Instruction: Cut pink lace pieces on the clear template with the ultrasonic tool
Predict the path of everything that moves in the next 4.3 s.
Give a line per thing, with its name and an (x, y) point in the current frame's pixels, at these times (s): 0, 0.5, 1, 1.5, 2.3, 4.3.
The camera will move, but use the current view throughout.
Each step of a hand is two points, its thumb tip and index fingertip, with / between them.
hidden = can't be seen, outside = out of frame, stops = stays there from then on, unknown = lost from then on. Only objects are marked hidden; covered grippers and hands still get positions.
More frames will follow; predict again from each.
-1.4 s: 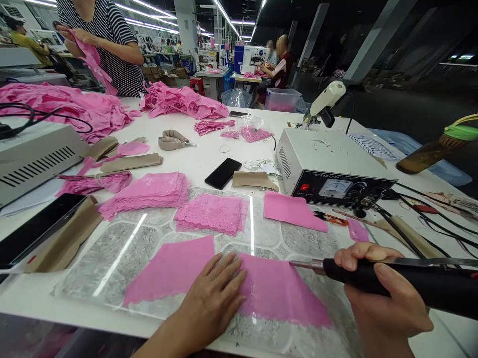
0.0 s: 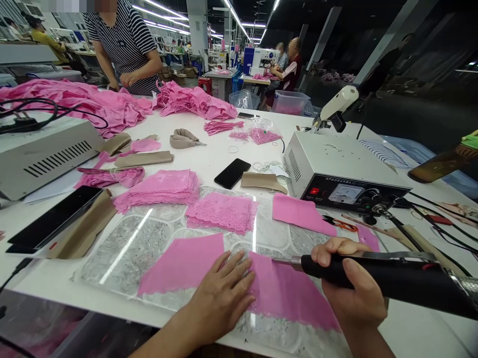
black ultrasonic hand tool: (385, 275) outside outside outside outside hidden
pink lace piece: (285, 290) (285, 290) (285, 290) (285, 290) (285, 290) (193, 264)
left hand: (253, 294)/(257, 275) (258, 301)/(270, 291) (291, 343)/(306, 321) (289, 346)/(302, 322) (296, 355)/(303, 325) (151, 275)/(155, 277)
right hand: (345, 258)/(343, 254) (441, 289)/(425, 277) outside outside (456, 320)/(442, 315) (245, 321)/(244, 304)

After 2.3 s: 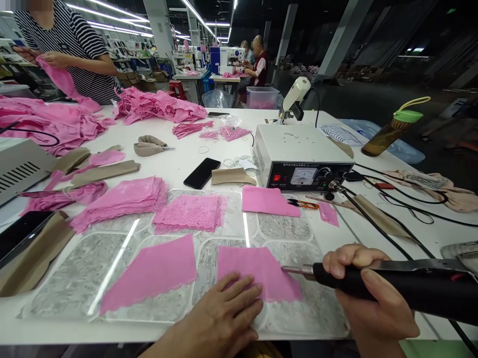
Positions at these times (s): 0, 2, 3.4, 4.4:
pink lace piece: (256, 272) (162, 273) (162, 272) (189, 216)
left hand: (259, 336)/(267, 306) (114, 294)/(119, 295) (112, 290)/(116, 292) (169, 225)/(171, 221)
right hand: (366, 269)/(360, 269) (209, 316)/(209, 300) (178, 260)/(193, 266) (195, 229)/(198, 231)

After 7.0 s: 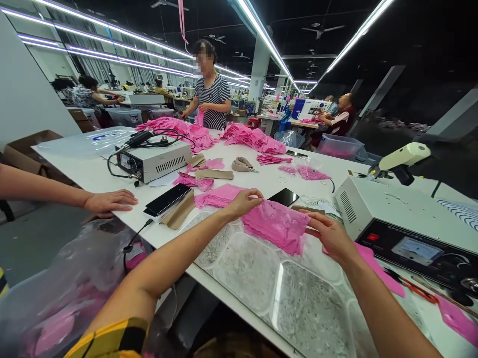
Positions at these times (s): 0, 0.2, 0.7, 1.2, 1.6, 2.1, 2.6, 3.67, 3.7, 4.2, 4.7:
pink lace piece: (279, 220) (267, 230) (253, 270) stops
pink lace piece: hidden hidden hidden hidden hidden hidden hidden (234, 190) (235, 189) (287, 228) (360, 304)
left hand: (264, 200)/(264, 199) (247, 228)/(246, 229) (229, 234)/(233, 238) (253, 226)/(252, 222) (259, 232)/(259, 229) (261, 233)/(262, 230) (266, 222)/(266, 217) (238, 171)/(237, 169) (239, 171)/(237, 169) (290, 208)/(290, 207) (355, 282)/(349, 263)
right hand: (303, 218)/(298, 218) (289, 253)/(286, 250) (281, 240)/(275, 239) (295, 228)/(290, 229) (271, 230)/(268, 235) (274, 234)/(273, 235) (272, 231)/(273, 229) (259, 215)/(260, 211) (260, 214)/(261, 210) (283, 227)/(289, 234) (358, 272)/(348, 274)

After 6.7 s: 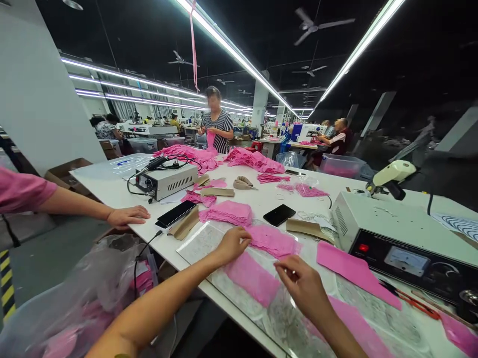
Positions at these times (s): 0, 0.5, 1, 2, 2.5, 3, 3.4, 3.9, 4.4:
pink lace piece: (252, 276) (252, 276) (252, 276) (237, 280) (240, 284) (241, 281) (241, 271) (252, 270) (252, 270)
left hand: (254, 232)/(253, 231) (272, 233)/(271, 229) (225, 220)/(224, 216) (220, 273)/(227, 270) (220, 272)/(228, 270) (220, 271)/(227, 271) (220, 266)/(228, 261) (229, 292)/(239, 272) (243, 291)/(252, 276)
right hand: (275, 265)/(273, 271) (270, 236)/(272, 234) (275, 237)/(274, 237) (228, 265)/(229, 272) (226, 267)/(227, 271) (229, 252)/(234, 260) (240, 295)/(229, 288) (279, 301)/(266, 292) (280, 290)/(274, 292)

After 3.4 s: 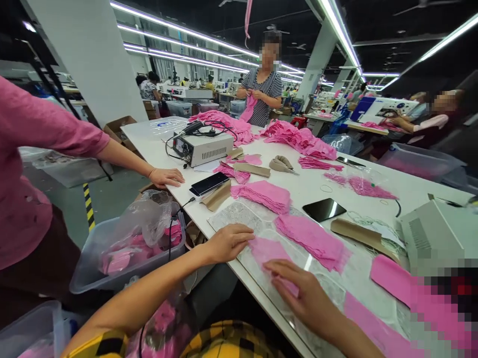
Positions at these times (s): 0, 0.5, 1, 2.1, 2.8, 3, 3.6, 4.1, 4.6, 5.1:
pink mesh lining piece: hidden hidden hidden (390, 276) (406, 297) (385, 340) (386, 346) outside stops
pink mesh lining piece: hidden hidden hidden hidden hidden hidden hidden (386, 327) (275, 267) (285, 266)
left hand: (248, 245)/(257, 243) (255, 273)/(268, 257) (271, 278)/(282, 266) (385, 273)/(383, 266) (396, 290)/(390, 292) (366, 326)/(363, 332) (358, 323)/(363, 333) (360, 313)/(359, 315) (283, 229)/(275, 243) (298, 245)/(287, 244)
right hand: (272, 285)/(259, 273) (315, 304)/(300, 290) (318, 294)/(308, 292) (423, 300)/(411, 301) (457, 344)/(437, 334) outside outside (445, 348)/(419, 328) (283, 246)/(273, 241) (299, 271)/(298, 267)

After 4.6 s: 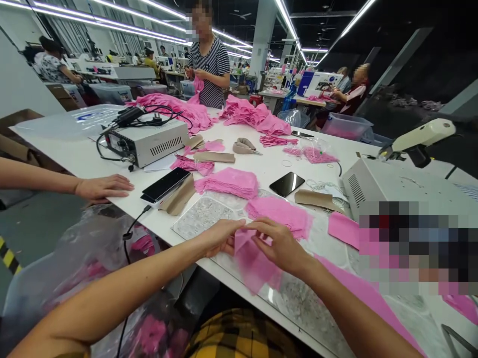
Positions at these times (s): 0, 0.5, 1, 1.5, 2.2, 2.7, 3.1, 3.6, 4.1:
pink mesh lining piece: (252, 259) (261, 255) (260, 256) (256, 252) (245, 239) stops
left hand: (253, 220)/(248, 235) (268, 233)/(259, 233) (246, 239)/(249, 235) (241, 246)/(251, 245) (320, 284)/(332, 289) (367, 319)/(390, 310) unknown
right hand: (256, 237)/(246, 235) (274, 257)/(273, 251) (279, 255)/(279, 254) (283, 259)/(272, 243) (414, 345)/outside outside outside unknown

